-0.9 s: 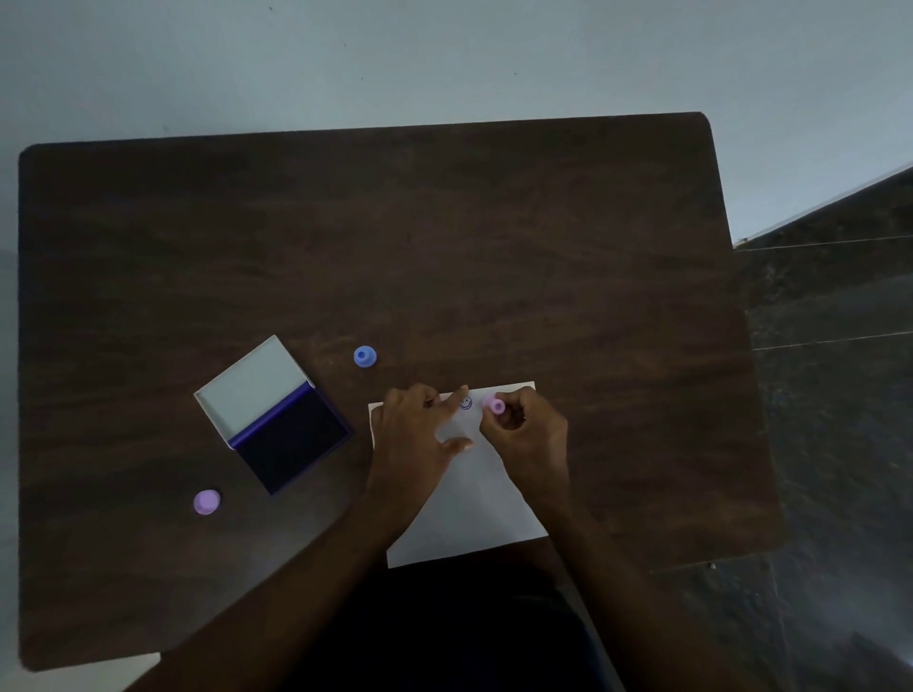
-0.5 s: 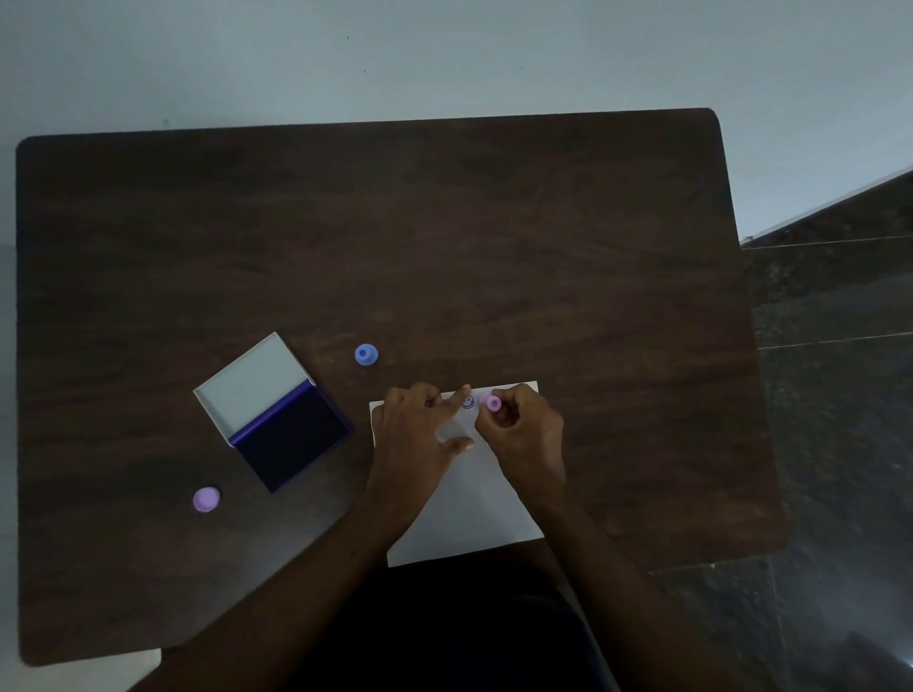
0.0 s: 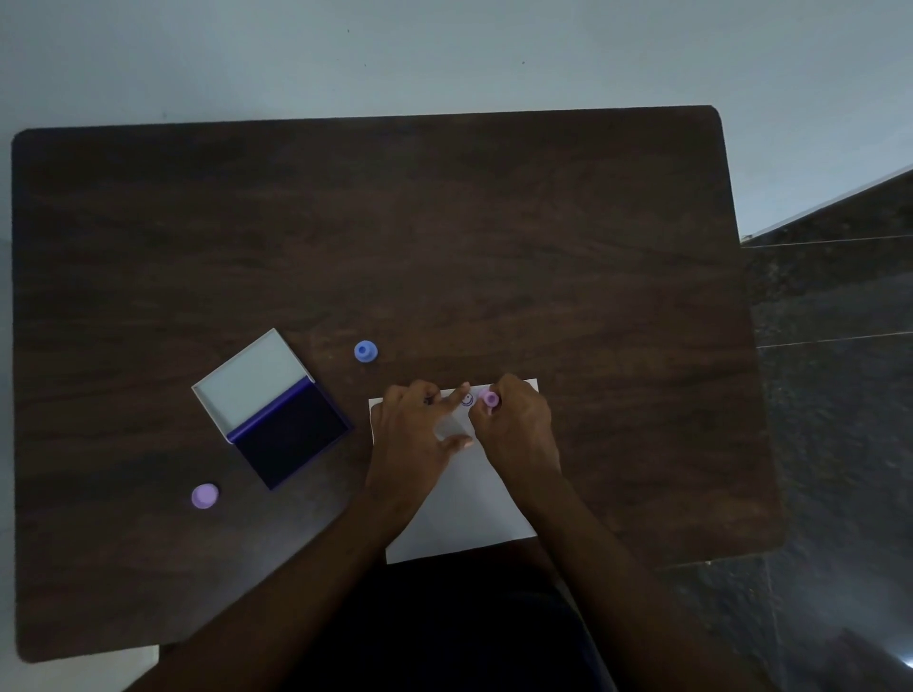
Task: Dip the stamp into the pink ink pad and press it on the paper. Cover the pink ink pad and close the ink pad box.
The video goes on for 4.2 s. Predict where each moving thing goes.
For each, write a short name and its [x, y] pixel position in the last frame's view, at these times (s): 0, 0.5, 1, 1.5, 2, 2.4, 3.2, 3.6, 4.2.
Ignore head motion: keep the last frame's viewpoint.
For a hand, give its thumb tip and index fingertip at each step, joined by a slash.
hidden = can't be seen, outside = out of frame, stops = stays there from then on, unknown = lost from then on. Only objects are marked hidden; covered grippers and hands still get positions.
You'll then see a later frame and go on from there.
pink stamp: [488, 397] [488, 398] [486, 399] [492, 454] [417, 459] [326, 475] [262, 476] [250, 489] [238, 499]
pink stamp cap: [204, 495] [204, 495] [204, 495] [204, 495] [204, 495] [204, 495] [204, 500] [239, 505] [244, 493]
left hand: [472, 431]/[452, 385] [472, 431]/[450, 386] [471, 429]/[452, 380] [467, 432]/[457, 376] [380, 506]/[362, 466] [216, 519]/[216, 499] [179, 512]/[182, 495] [226, 523]/[212, 515] [227, 527]/[205, 500]
right hand: [484, 394]/[490, 403] [482, 393]/[489, 399] [480, 393]/[486, 398] [486, 451]/[488, 455] [419, 454]/[409, 456] [335, 471]/[316, 479] [268, 475]/[259, 481] [252, 485]/[247, 501] [242, 491]/[235, 504]

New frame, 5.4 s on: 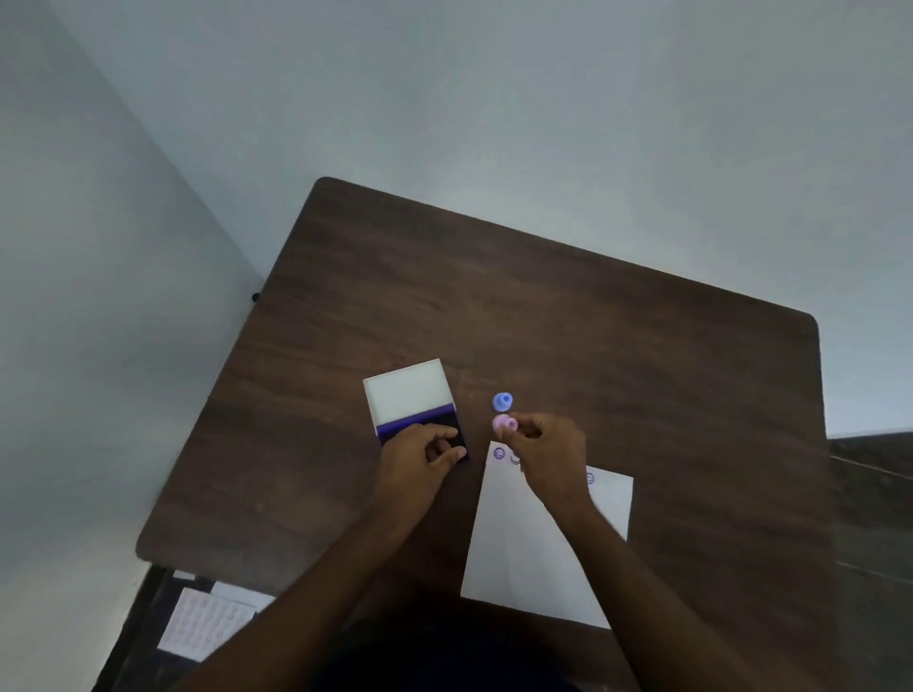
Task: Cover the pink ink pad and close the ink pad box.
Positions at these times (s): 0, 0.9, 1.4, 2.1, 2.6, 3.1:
pink stamp: [505, 425] [526, 411] stops
ink pad box with hinged white lid: [414, 411] [414, 411] [414, 411] [414, 420] [421, 428] [425, 444]
left hand: [460, 450]/[453, 433] [495, 424]/[482, 411] [426, 416]/[424, 398] [368, 416]/[361, 390] [359, 425]/[356, 400] [372, 467]/[378, 447]
right hand: [499, 417]/[505, 429] [523, 402]/[523, 424] [506, 410]/[505, 402] [443, 394]/[437, 375] [468, 396]/[467, 378] [483, 446]/[476, 421]

